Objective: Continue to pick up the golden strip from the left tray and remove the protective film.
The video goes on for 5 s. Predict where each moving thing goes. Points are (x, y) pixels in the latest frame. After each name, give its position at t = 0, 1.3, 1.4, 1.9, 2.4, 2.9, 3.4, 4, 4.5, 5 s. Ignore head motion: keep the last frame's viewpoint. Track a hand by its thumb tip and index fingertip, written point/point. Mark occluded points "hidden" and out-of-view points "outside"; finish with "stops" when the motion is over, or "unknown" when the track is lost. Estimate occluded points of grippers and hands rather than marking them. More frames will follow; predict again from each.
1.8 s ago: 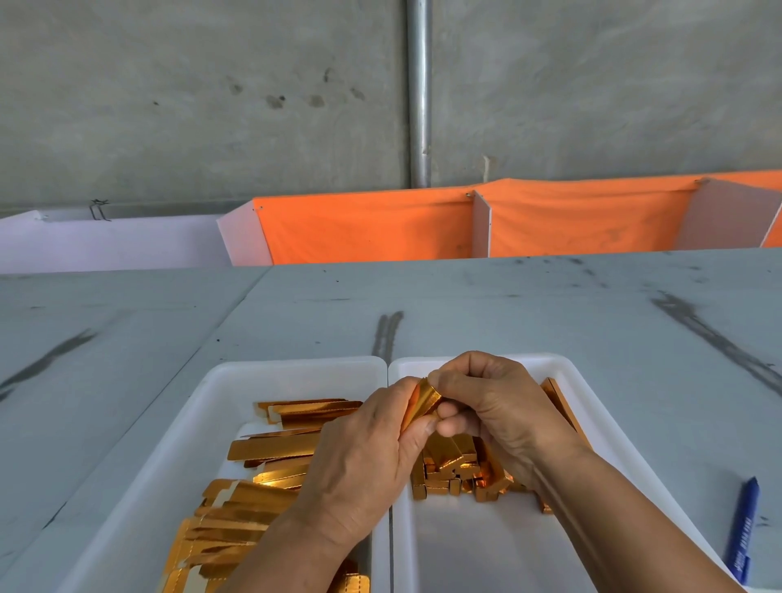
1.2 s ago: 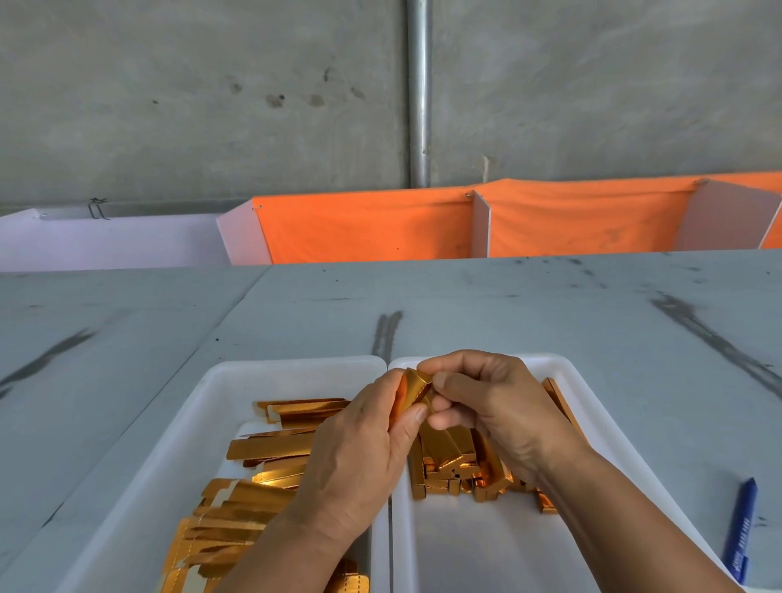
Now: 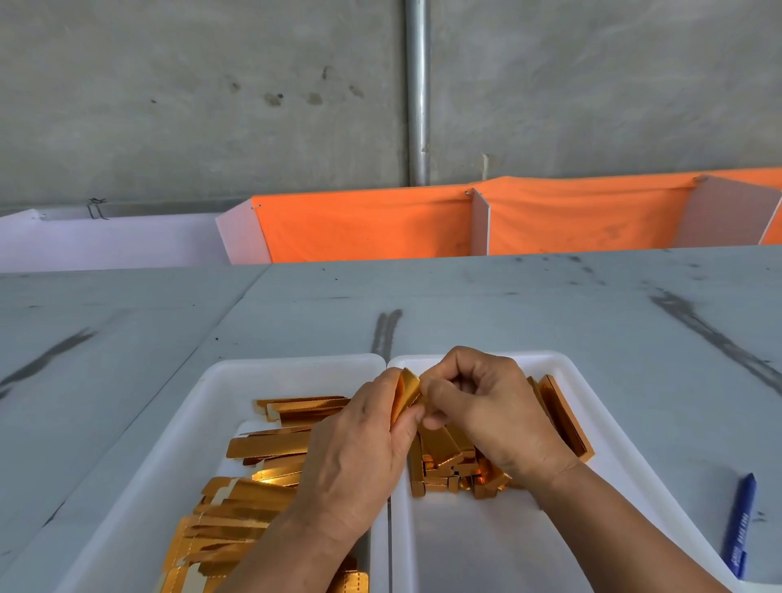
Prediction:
golden cardboard strip: (404, 395) (396, 368) (386, 353) (371, 387) (407, 387) (399, 395) (382, 392) (392, 402) stops
left hand: (431, 407)/(407, 370) (415, 393)/(368, 333) (392, 371)/(342, 322) (357, 372)/(376, 355) (415, 384)/(425, 428) (428, 406)/(408, 371) (413, 397)/(388, 385) (416, 401)/(397, 379) stops
right hand: (421, 381)/(420, 390) (433, 383)/(434, 384) (428, 384)/(433, 383) (383, 414)/(397, 423) (415, 383)/(414, 373) (425, 356)/(422, 394) (419, 374)/(416, 383) (413, 401)/(399, 399) (408, 398)/(406, 392) (403, 397)/(394, 385)

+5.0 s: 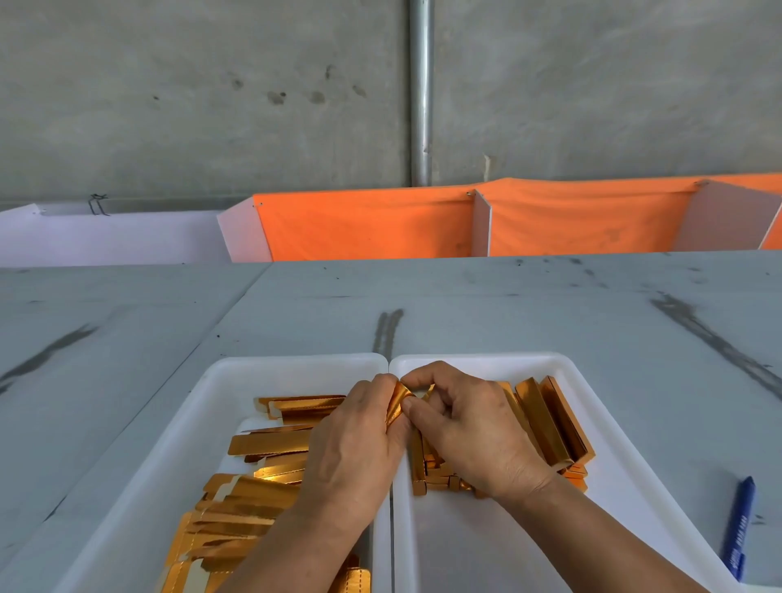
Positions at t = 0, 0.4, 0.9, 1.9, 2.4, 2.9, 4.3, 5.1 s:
golden cardboard strip: (396, 405) (396, 405) (393, 404) (389, 402) (402, 398) (404, 402) (412, 409) (420, 414)
left hand: (421, 401)/(406, 379) (420, 402)/(405, 381) (419, 401)/(405, 389) (412, 402)/(401, 388) (434, 407)/(412, 394) (435, 415)/(415, 384) (445, 428)/(423, 388) (451, 430)/(430, 392)
right hand: (406, 396)/(397, 384) (406, 391)/(391, 390) (406, 388)/(388, 374) (404, 388)/(384, 376) (435, 374)/(417, 394) (418, 369)/(409, 392) (418, 383)/(417, 389) (424, 397)/(423, 398)

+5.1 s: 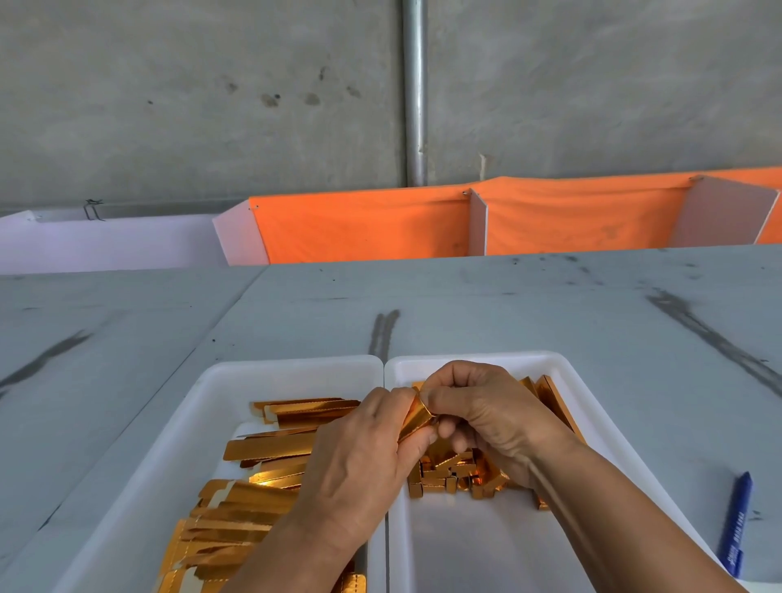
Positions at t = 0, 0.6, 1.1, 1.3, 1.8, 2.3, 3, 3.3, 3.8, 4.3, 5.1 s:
golden cardboard strip: (414, 416) (404, 411) (403, 412) (400, 411) (393, 413) (394, 406) (394, 410) (392, 395) (391, 400) (482, 406) (452, 407)
left hand: (445, 432)/(425, 393) (434, 427)/(415, 387) (433, 428)/(413, 380) (430, 424)/(409, 379) (422, 413)/(407, 384) (424, 411)/(412, 387) (430, 414)/(416, 394) (423, 402)/(407, 384) (424, 404)/(408, 376) (363, 367)/(345, 338) (316, 425)/(313, 409)
right hand: (418, 398)/(417, 400) (421, 395)/(405, 389) (416, 396)/(409, 395) (415, 394)/(405, 400) (398, 395)/(397, 392) (398, 391)/(404, 368) (394, 382)/(396, 380) (393, 391)/(402, 348) (393, 388)/(390, 371) (486, 337)/(479, 340) (433, 506)/(437, 524)

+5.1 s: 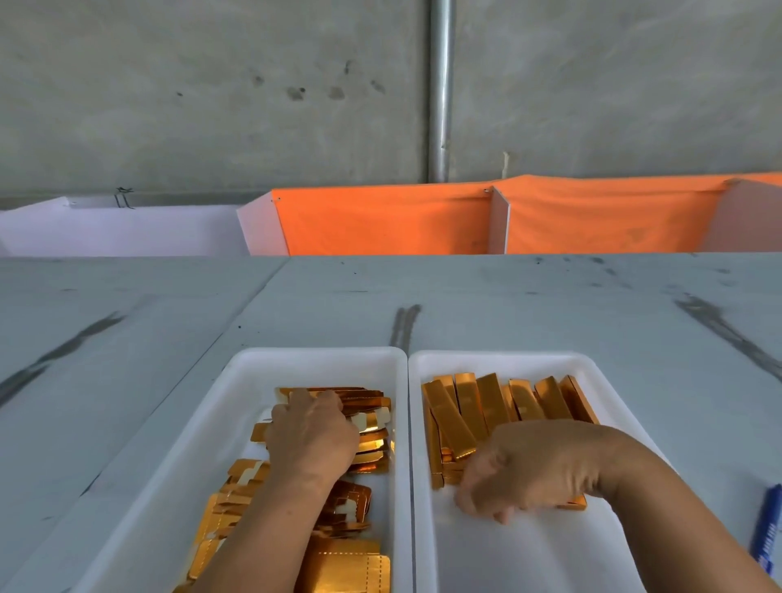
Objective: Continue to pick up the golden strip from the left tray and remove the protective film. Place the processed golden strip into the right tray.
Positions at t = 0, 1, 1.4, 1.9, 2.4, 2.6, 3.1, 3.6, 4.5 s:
golden cardboard strip: hidden hidden hidden hidden (358, 420) (373, 365) (426, 395) (425, 385) (417, 383)
left hand: (340, 412)/(337, 397) (347, 438)/(354, 405) (348, 450)/(341, 407) (353, 442)/(353, 407) (361, 405)/(356, 402) (380, 357)/(374, 351) (434, 415)/(427, 358) (451, 406)/(425, 369) (438, 392)/(418, 376)
right hand: (458, 494)/(461, 513) (431, 494)/(442, 513) (418, 423)/(412, 431) (424, 423)/(423, 440) (423, 420)/(421, 438) (418, 408)/(416, 417) (436, 383)/(426, 371) (458, 361)/(443, 357) (446, 370)/(437, 371)

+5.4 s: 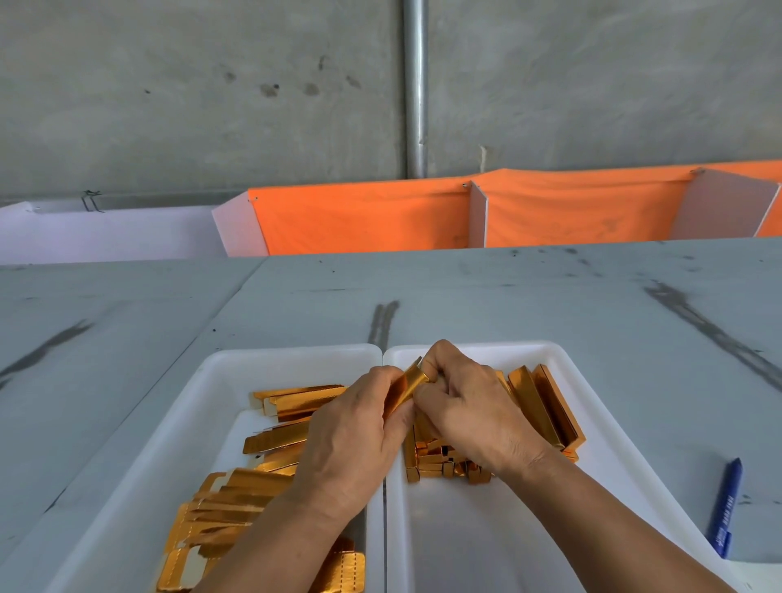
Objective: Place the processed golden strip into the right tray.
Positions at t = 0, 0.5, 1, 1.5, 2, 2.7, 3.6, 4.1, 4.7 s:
left hand: (424, 402)/(410, 367) (428, 401)/(413, 372) (434, 405)/(418, 371) (428, 401)/(411, 368) (421, 393)/(402, 361) (426, 390)/(406, 358) (421, 390)/(405, 356) (429, 403)/(413, 370) (436, 404)/(421, 351)
right hand: (421, 383)/(420, 389) (432, 373)/(421, 370) (431, 354)/(416, 354) (425, 356)/(409, 364) (410, 359)/(400, 348) (407, 358)/(401, 346) (422, 340)/(399, 356) (435, 339)/(418, 367) (421, 353)/(416, 366)

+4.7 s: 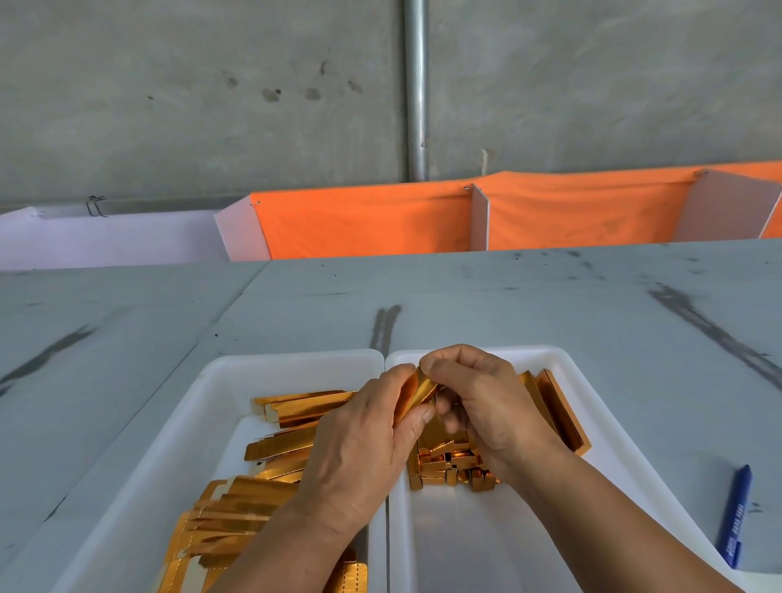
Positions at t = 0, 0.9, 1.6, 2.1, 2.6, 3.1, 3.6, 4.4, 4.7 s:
golden cardboard strip: (414, 393) (414, 391) (414, 394) (411, 394) (405, 390) (402, 389) (400, 392) (387, 364) (378, 349)
left hand: (439, 411)/(424, 358) (438, 408)/(422, 358) (440, 407)/(423, 364) (434, 409)/(416, 355) (428, 405)/(410, 346) (426, 407)/(407, 348) (428, 404)/(409, 358) (406, 380)/(339, 314) (380, 355)/(383, 330)
right hand: (423, 359)/(418, 372) (422, 363)/(418, 369) (425, 366)/(421, 369) (427, 361)/(417, 373) (424, 364)/(415, 365) (421, 365)/(415, 376) (411, 375)/(409, 375) (431, 370)/(426, 372) (423, 378)/(417, 377)

